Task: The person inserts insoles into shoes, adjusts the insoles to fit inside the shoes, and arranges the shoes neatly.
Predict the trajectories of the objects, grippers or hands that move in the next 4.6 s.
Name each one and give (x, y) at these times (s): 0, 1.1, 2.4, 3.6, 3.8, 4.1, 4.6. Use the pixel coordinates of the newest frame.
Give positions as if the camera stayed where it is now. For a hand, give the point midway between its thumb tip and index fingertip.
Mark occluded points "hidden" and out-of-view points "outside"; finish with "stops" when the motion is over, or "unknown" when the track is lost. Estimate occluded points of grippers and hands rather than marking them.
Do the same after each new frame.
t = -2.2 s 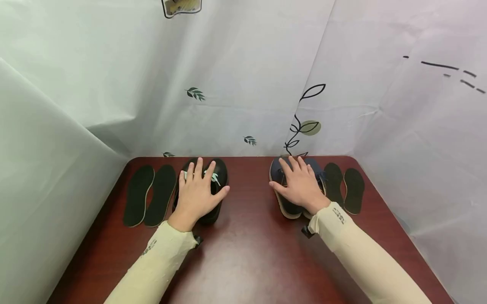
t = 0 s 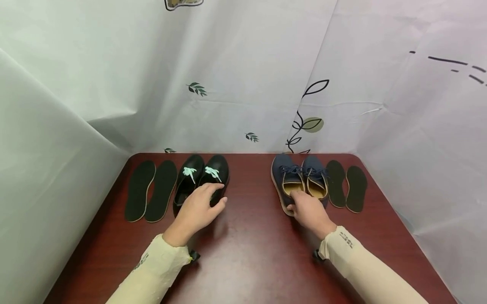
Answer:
navy blue lace-up shoe: (288, 182) (279, 175) (253, 194) (251, 210) stops
left hand: (221, 194) (236, 188) (239, 204) (236, 217) (235, 216) (239, 207) (244, 198)
right hand: (289, 207) (279, 205) (251, 234) (254, 245) stops

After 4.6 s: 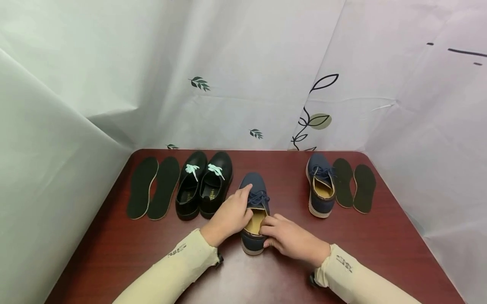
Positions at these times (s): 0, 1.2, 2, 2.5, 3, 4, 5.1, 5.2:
dark insole: (364, 187) (364, 187) (364, 187) (364, 187) (367, 194) (368, 200) (370, 208) (371, 208)
right hand: (258, 246) (256, 242) (335, 176) (354, 176) (360, 192) (364, 191) (370, 199) (370, 198)

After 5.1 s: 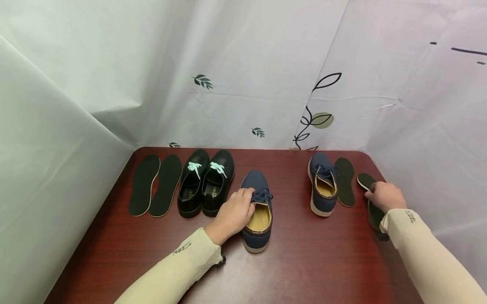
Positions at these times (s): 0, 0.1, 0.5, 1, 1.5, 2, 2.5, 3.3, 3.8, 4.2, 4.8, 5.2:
dark insole: (374, 205) (375, 205) (373, 185) (345, 180) (304, 219) (290, 240) (272, 233) (267, 229) (267, 231) (265, 221) stops
right hand: (372, 199) (372, 197) (373, 180) (346, 175) (297, 210) (279, 231) (266, 225) (257, 221) (260, 227) (260, 222) (254, 221) (259, 225)

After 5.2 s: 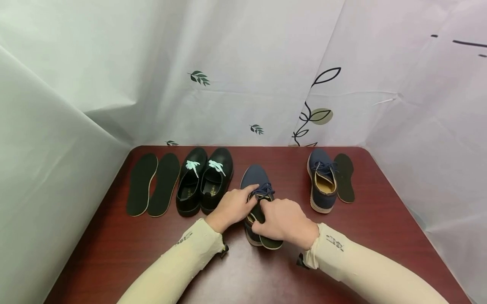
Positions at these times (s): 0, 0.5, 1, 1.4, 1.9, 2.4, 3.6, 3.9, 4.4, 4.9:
dark insole: (264, 221) (261, 218) (259, 214) stops

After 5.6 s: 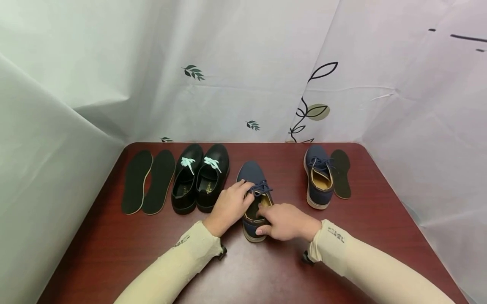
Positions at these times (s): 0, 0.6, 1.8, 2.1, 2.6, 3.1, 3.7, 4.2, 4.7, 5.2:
navy blue lace-up shoe: (256, 201) (255, 200) (254, 201) (255, 201) (254, 200) (261, 192) (281, 173) (295, 170) (295, 175) (298, 177)
dark insole: (256, 209) (257, 208) (257, 207) (257, 207) (256, 211) (263, 203) (278, 183) (290, 179) (292, 179) (295, 179)
left hand: (251, 190) (250, 190) (249, 190) (246, 186) (240, 189) (236, 175) (254, 157) (269, 166) (272, 174) (279, 182)
right hand: (253, 228) (256, 236) (255, 240) (251, 238) (253, 243) (261, 232) (279, 211) (288, 204) (290, 203) (292, 199)

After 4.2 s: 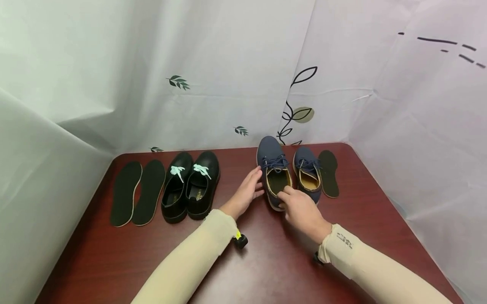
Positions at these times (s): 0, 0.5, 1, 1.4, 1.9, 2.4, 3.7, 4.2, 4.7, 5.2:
navy blue lace-up shoe: (307, 177) (307, 177) (307, 177) (307, 177) (307, 176) (310, 174) (306, 161) (273, 177) (255, 187) (245, 203)
left hand: (257, 169) (261, 177) (268, 184) (270, 199) (259, 215) (249, 215) (247, 194) (247, 183) (239, 191) (229, 204)
right hand: (277, 205) (279, 205) (282, 200) (284, 197) (303, 198) (305, 204) (308, 204) (283, 220) (262, 237) (249, 250)

